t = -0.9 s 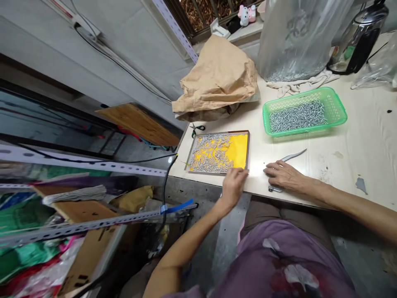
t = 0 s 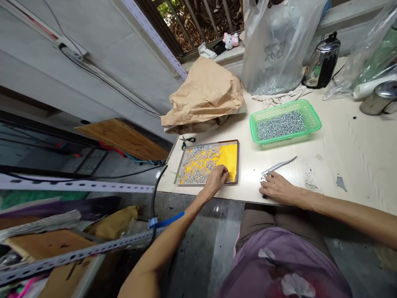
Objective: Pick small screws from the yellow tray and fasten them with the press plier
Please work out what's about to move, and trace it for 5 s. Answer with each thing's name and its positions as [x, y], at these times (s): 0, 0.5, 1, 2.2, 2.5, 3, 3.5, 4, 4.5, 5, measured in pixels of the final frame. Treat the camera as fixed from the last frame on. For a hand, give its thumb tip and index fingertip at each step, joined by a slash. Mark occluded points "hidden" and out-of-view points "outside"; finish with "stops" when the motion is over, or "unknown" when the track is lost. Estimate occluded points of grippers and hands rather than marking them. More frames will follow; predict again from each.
silver press plier: [270, 174] [274, 181] [273, 183] [275, 184] [283, 184] [284, 179] [272, 173] [273, 170] [272, 173] [271, 175]
small silver screw: hidden [256, 182] [266, 187] [264, 191] hidden hidden hidden hidden hidden hidden
left hand: [228, 172]/[228, 174] [258, 184]/[256, 186] [266, 187]/[264, 190] [266, 191]/[263, 192] [283, 189]/[285, 173] [283, 180]/[283, 174] [285, 186]/[290, 179] [297, 199]/[296, 186] [293, 196]/[293, 186] [223, 171]/[221, 172]
right hand: [264, 187]/[265, 191] [280, 124]/[275, 124] [287, 189]/[281, 184] [285, 187]/[285, 173] [288, 191]/[285, 172] [288, 178]/[288, 176] [291, 175]/[287, 165] [265, 182]/[263, 182] [256, 149]/[252, 151] [281, 164]/[274, 159]

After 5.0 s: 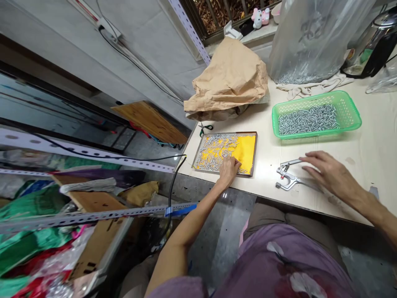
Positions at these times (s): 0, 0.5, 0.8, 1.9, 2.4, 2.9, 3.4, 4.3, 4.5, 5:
silver press plier: [292, 175] [293, 173] [292, 174] [291, 178] [291, 177] [303, 178] [297, 171] [293, 170] [292, 177] [292, 174]
small silver screw: hidden [266, 174] [280, 177] [279, 185] hidden hidden hidden hidden hidden hidden
left hand: [238, 163]/[237, 164] [262, 174]/[263, 174] [281, 178]/[278, 179] [281, 185]/[278, 187] [285, 182]/[281, 178] [303, 183]/[302, 172] [304, 184]/[309, 173] [247, 169]/[248, 169] [239, 162]/[238, 163] [267, 173]/[267, 173]
right hand: [306, 165]/[297, 159] [306, 184]/[298, 181] [309, 184]/[301, 182] [302, 188]/[303, 159] [305, 183]/[308, 172] [308, 179]/[307, 175] [311, 176]/[308, 167] [273, 172]/[271, 175] [290, 133]/[284, 134] [299, 183]/[295, 180]

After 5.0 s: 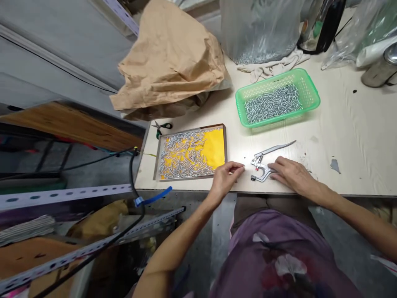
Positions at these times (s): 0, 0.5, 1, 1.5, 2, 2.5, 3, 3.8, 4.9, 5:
silver press plier: [264, 164] [267, 165] [268, 165] [268, 165] [269, 166] [268, 168] [267, 170] [267, 172] [274, 172] [277, 173]
small silver screw: [244, 167] [256, 171] [256, 170] [256, 171] [255, 174] [256, 178] [255, 179] [256, 183] hidden hidden
left hand: [241, 167]/[241, 167] [256, 171]/[254, 174] [255, 170]/[252, 176] [257, 172]/[252, 177] [257, 173]/[252, 176] [259, 177]/[253, 182] [255, 180]/[253, 183] [261, 185]/[255, 188] [269, 181]/[270, 168] [275, 180]/[277, 163]
right hand: [273, 170]/[269, 168] [278, 171]/[275, 174] [278, 172]/[275, 173] [279, 172]/[275, 174] [279, 172]/[275, 176] [278, 175]/[275, 179] [279, 174]/[276, 180] [275, 178]/[272, 157] [280, 178]/[279, 166] [280, 178]/[278, 165]

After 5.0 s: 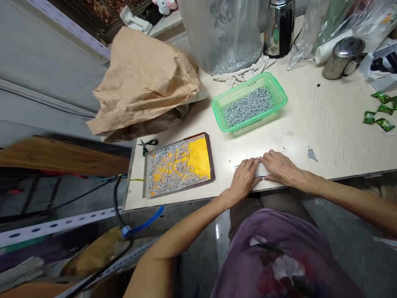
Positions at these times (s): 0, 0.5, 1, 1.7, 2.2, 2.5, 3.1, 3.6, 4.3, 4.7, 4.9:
silver press plier: [260, 170] [260, 167] [249, 162] [243, 158] [245, 164] [246, 163] [248, 163] [248, 163] [248, 165] [256, 164] [259, 165]
small silver screw: hidden hidden hidden hidden hidden [226, 167] [241, 170] [241, 172] [240, 175] hidden hidden
left hand: [260, 178]/[259, 160] [263, 168]/[259, 165] [269, 171]/[271, 162] [201, 173]/[205, 172] [188, 167]/[191, 169] [221, 167]/[222, 169] [240, 170]/[239, 174] [239, 173]/[239, 177] [239, 174]/[239, 178] [258, 172]/[256, 156] [260, 171]/[260, 154]
right hand: [265, 175]/[260, 163] [263, 164]/[264, 166] [265, 145]/[262, 143] [235, 171]/[236, 174] [237, 115]/[232, 111] [258, 169]/[254, 165] [264, 166]/[257, 167] [261, 168]/[257, 166] [261, 167]/[259, 152] [261, 168]/[260, 157] [263, 170]/[260, 155]

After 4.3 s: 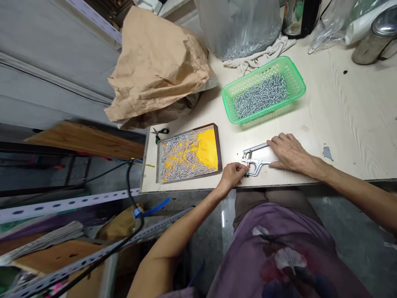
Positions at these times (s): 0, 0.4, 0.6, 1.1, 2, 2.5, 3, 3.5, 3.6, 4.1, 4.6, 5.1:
silver press plier: [256, 159] [264, 159] [268, 160] [269, 161] [257, 154] [252, 163] [256, 161] [257, 161] [257, 161] [258, 166] [257, 167] [269, 164]
small silver screw: hidden hidden hidden hidden hidden hidden [208, 158] [249, 169] [250, 169] [251, 175] [250, 177] hidden
left hand: [246, 168]/[246, 172] [266, 167]/[265, 151] [268, 166]/[270, 149] [270, 163]/[266, 160] [241, 182]/[244, 179] [206, 164]/[207, 168] [207, 158]/[208, 159] [250, 169]/[247, 173] [251, 170]/[248, 174] [255, 176]/[248, 180] [252, 178]/[247, 184] [271, 171]/[270, 150]
right hand: [269, 162]/[269, 146] [270, 163]/[270, 152] [272, 165]/[270, 150] [273, 160]/[273, 161] [245, 169]/[248, 172] [242, 99]/[237, 93] [268, 167]/[267, 169] [272, 165]/[268, 168] [271, 165]/[268, 168] [267, 170]/[265, 163] [269, 169]/[267, 152] [274, 172]/[272, 152]

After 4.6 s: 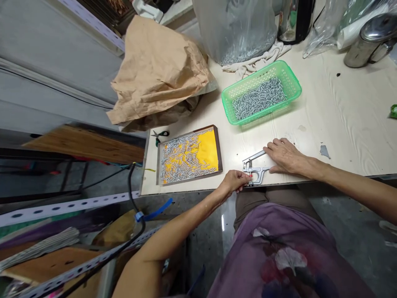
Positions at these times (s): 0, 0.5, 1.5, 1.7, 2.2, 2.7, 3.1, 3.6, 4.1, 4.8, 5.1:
silver press plier: [257, 166] [269, 163] [255, 160] [256, 159] [243, 163] [253, 159] [257, 160] [258, 161] [257, 162] [256, 167] [257, 167]
small silver screw: hidden hidden hidden hidden hidden [228, 157] [242, 162] [249, 169] [250, 173] [248, 178] [249, 177]
left hand: [252, 177]/[248, 183] [270, 170]/[270, 149] [284, 174]/[283, 162] [282, 186]/[285, 175] [207, 162]/[208, 165] [225, 158]/[227, 159] [240, 165]/[243, 164] [252, 167]/[247, 170] [254, 174]/[247, 179] [252, 178]/[247, 183] [251, 178]/[247, 183]
right hand: [269, 169]/[266, 152] [274, 171]/[271, 151] [267, 136]/[265, 137] [254, 161]/[253, 162] [238, 150]/[237, 151] [260, 145]/[259, 144] [270, 165]/[271, 166] [274, 165]/[268, 167] [273, 169]/[268, 168] [267, 173]/[262, 148] [267, 173]/[261, 149]

